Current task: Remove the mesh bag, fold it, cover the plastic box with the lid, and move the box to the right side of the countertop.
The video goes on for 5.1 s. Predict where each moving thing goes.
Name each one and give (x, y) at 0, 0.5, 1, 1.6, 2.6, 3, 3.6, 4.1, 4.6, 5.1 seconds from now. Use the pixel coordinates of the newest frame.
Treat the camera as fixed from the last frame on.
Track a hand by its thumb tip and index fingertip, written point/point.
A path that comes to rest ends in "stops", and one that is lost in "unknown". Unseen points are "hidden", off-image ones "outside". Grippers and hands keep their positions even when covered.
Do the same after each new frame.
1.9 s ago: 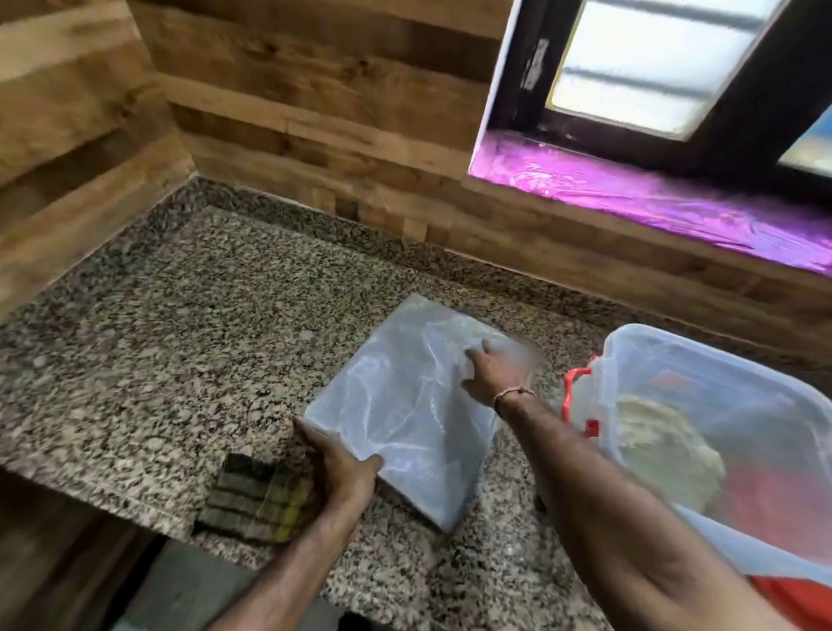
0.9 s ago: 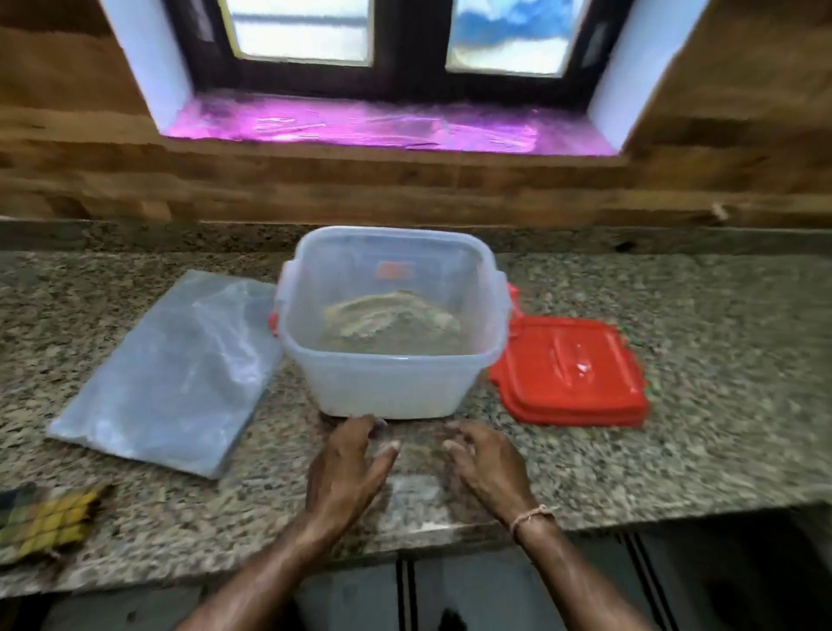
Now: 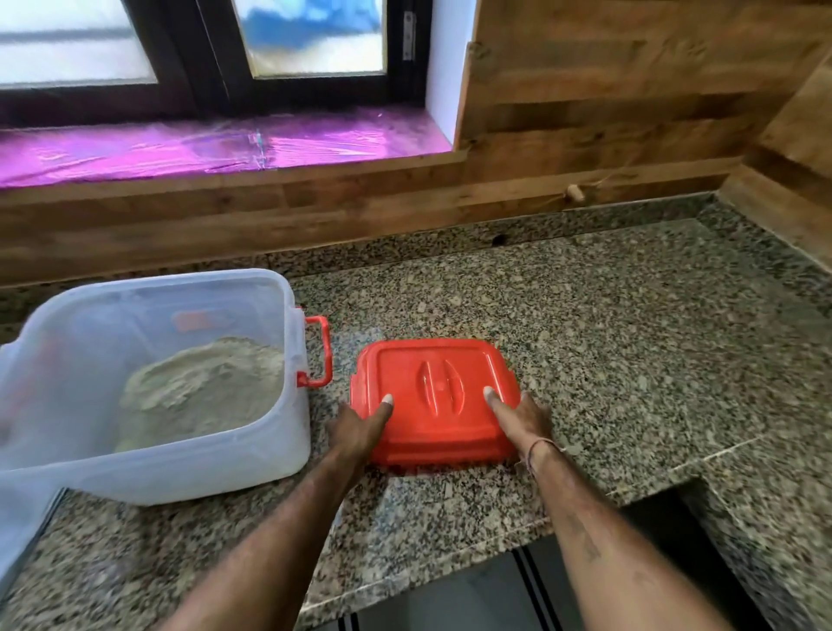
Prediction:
translucent grey-white mesh bag: (21, 527) (21, 527) (21, 527) (21, 527) (21, 527) (21, 527) (21, 527) (21, 527) (21, 527) (41, 474)
red plastic lid: (437, 397) (448, 276) (221, 293) (222, 340) (205, 358) (190, 360) (226, 275) (240, 232) (239, 224) (239, 224)
clear plastic box with red latches: (162, 388) (162, 388) (162, 388) (169, 448) (200, 461) (203, 459) (245, 357) (260, 310) (271, 297) (271, 297)
left hand: (385, 398)/(353, 404) (378, 269)/(322, 243) (40, 291)/(12, 332) (25, 354)/outside (16, 384)/outside (19, 377)/outside (110, 272)/(114, 285) (144, 221)/(134, 232) (26, 385)/outside outside
right hand: (487, 386)/(510, 403) (514, 274)/(518, 296) (255, 264)/(288, 275) (235, 324)/(282, 329) (253, 330)/(308, 314) (271, 332)/(310, 292) (291, 249)/(325, 229) (299, 212)/(330, 200) (139, 404)/(169, 350) (22, 468)/(49, 467)

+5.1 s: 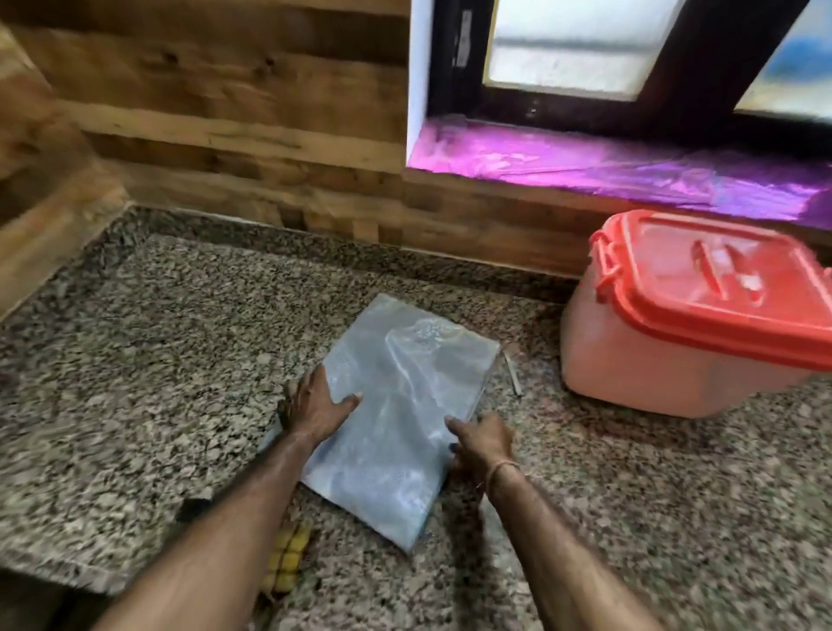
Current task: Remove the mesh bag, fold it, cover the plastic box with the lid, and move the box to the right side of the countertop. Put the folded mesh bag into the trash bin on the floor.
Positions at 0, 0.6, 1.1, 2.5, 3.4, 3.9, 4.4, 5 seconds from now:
translucent grey-white mesh bag: (393, 414) (397, 438) (411, 428) (441, 489) (435, 419) (434, 460) (314, 472) outside
left hand: (360, 391)/(317, 367) (332, 390)/(321, 399) (347, 367)/(340, 380) (419, 468)/(395, 447) (401, 441)/(388, 441) (397, 462)/(389, 458) (247, 538)/(243, 530) outside
right hand: (439, 425)/(452, 432) (459, 438)/(475, 437) (487, 392)/(482, 413) (478, 500)/(471, 488) (480, 430)/(491, 445) (476, 486)/(477, 498) (369, 518)/(372, 529) outside

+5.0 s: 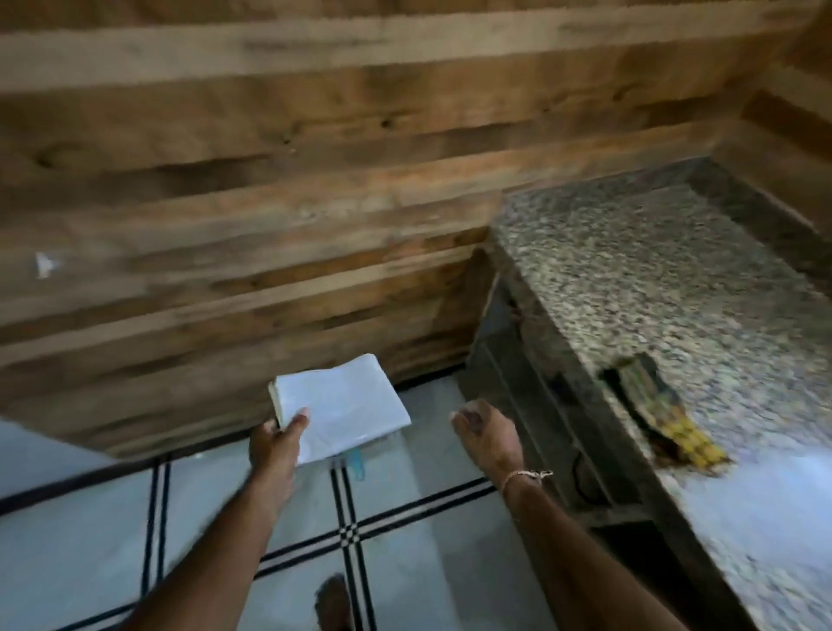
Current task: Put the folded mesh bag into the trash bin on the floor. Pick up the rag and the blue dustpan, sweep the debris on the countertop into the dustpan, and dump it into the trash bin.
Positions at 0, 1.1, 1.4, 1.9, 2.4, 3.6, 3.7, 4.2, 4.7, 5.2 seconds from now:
translucent grey-white mesh bag: (341, 407) (295, 435) (324, 424) (339, 422) hidden hidden hidden hidden hidden hidden
blue dustpan: (354, 459) (352, 406) (404, 409) (406, 419) (435, 427) (563, 518) (567, 528) (606, 618) outside outside
yellow and dark plaid rag: (666, 414) (666, 414) (666, 414) (666, 414) (666, 414) (684, 436) (690, 434) (722, 446) outside (746, 448)
left hand: (310, 413)/(305, 413) (279, 441)/(278, 445) (311, 426)/(308, 433) (332, 427)/(323, 425) (378, 389)/(373, 372) (664, 428)/(672, 415) (672, 422)/(673, 411) (687, 443)/(724, 427) (831, 611)/outside (741, 454)/(729, 446)
right hand: (450, 416)/(459, 418) (355, 451)/(356, 455) (393, 448)/(395, 458) (401, 458)/(401, 466) (431, 474)/(428, 486) (523, 549)/(499, 552) (523, 556)/(502, 556) outside outside outside

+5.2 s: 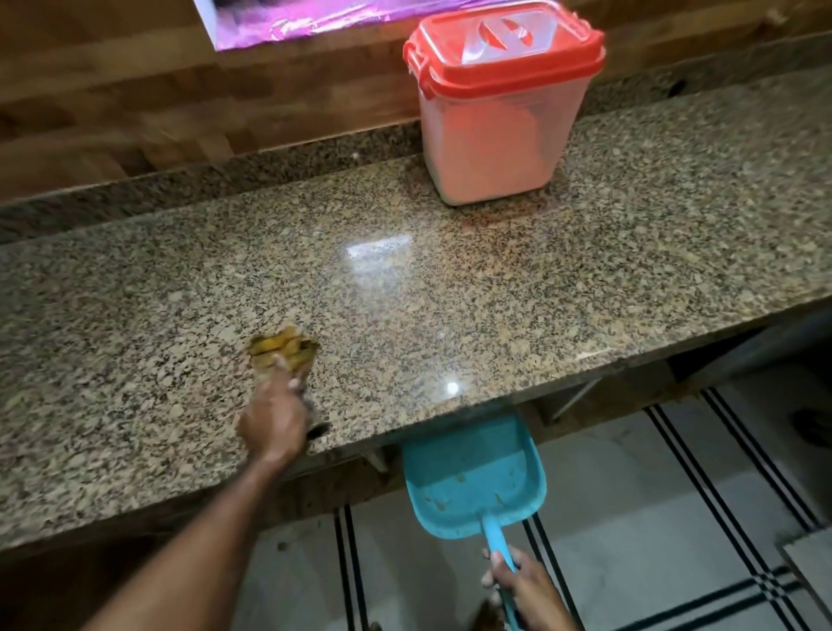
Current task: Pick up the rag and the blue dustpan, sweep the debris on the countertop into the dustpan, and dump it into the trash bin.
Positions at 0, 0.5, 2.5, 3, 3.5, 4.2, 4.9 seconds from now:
blue dustpan: (474, 476) (531, 446) hidden hidden (635, 407) (596, 430) (609, 435)
yellow and dark plaid rag: (283, 358) (390, 317) hidden hidden (638, 333) (594, 338) (578, 355)
left hand: (284, 370)/(282, 366) (392, 335)/(394, 343) unknown
right hand: (491, 553)/(481, 554) (547, 518)/(535, 519) unknown

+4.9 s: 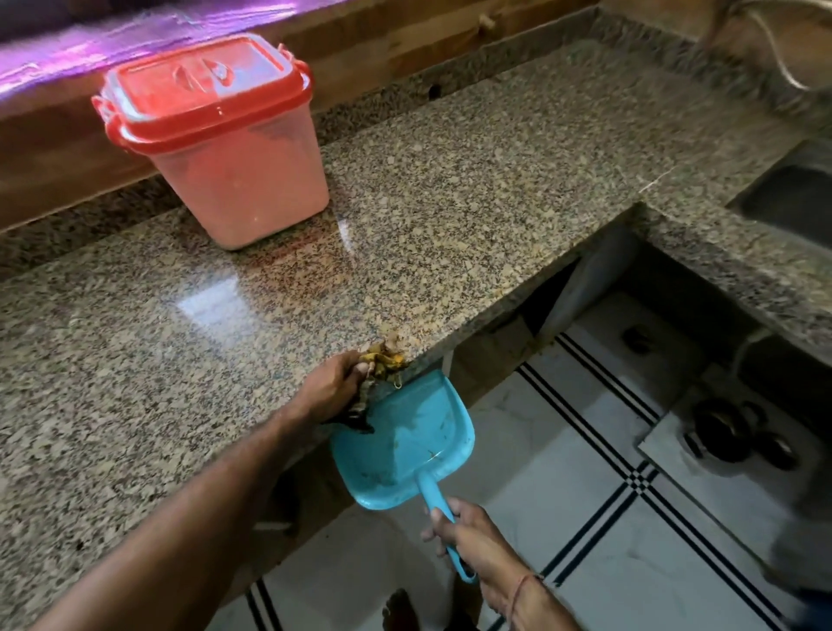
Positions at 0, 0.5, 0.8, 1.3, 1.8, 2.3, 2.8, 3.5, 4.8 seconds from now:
blue dustpan: (406, 442) (395, 438) (379, 431) (388, 441) (378, 459) (365, 456) (331, 487) outside outside
yellow and dark plaid rag: (374, 371) (371, 368) (344, 366) (372, 357) (366, 375) (357, 357) (360, 382) (253, 558) outside
left hand: (365, 366)/(361, 379) (360, 356)/(360, 357) (337, 368)/(332, 363) (375, 386)/(374, 371) (363, 380)/(364, 386) (358, 367)/(354, 362) (359, 404)/(361, 389) (252, 563)/(247, 557) outside
right hand: (432, 509)/(422, 509) (418, 502)/(411, 505) (411, 503)/(404, 503) (417, 512)/(409, 507) (409, 506)/(398, 505) (404, 512)/(396, 509) (392, 525)/(384, 524) (350, 629)/outside outside

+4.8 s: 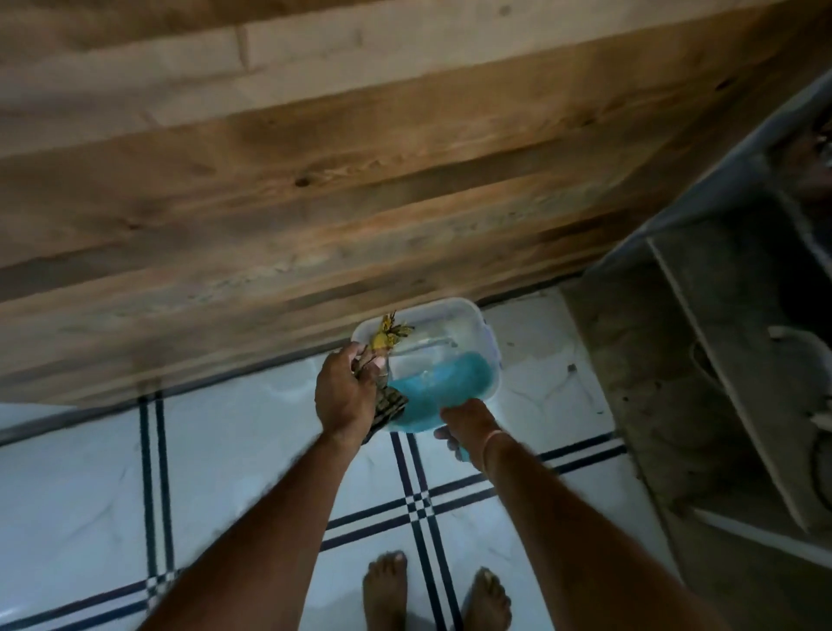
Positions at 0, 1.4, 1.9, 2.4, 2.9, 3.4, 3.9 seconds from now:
blue dustpan: (439, 390) (442, 349) (442, 349) hidden hidden hidden hidden
yellow and dark plaid rag: (382, 364) (405, 357) outside hidden hidden hidden hidden
left hand: (377, 356)/(363, 348) (408, 362)/(390, 349) outside/(788, 167) unknown
right hand: (443, 411)/(442, 411) (468, 383)/(451, 393) outside unknown

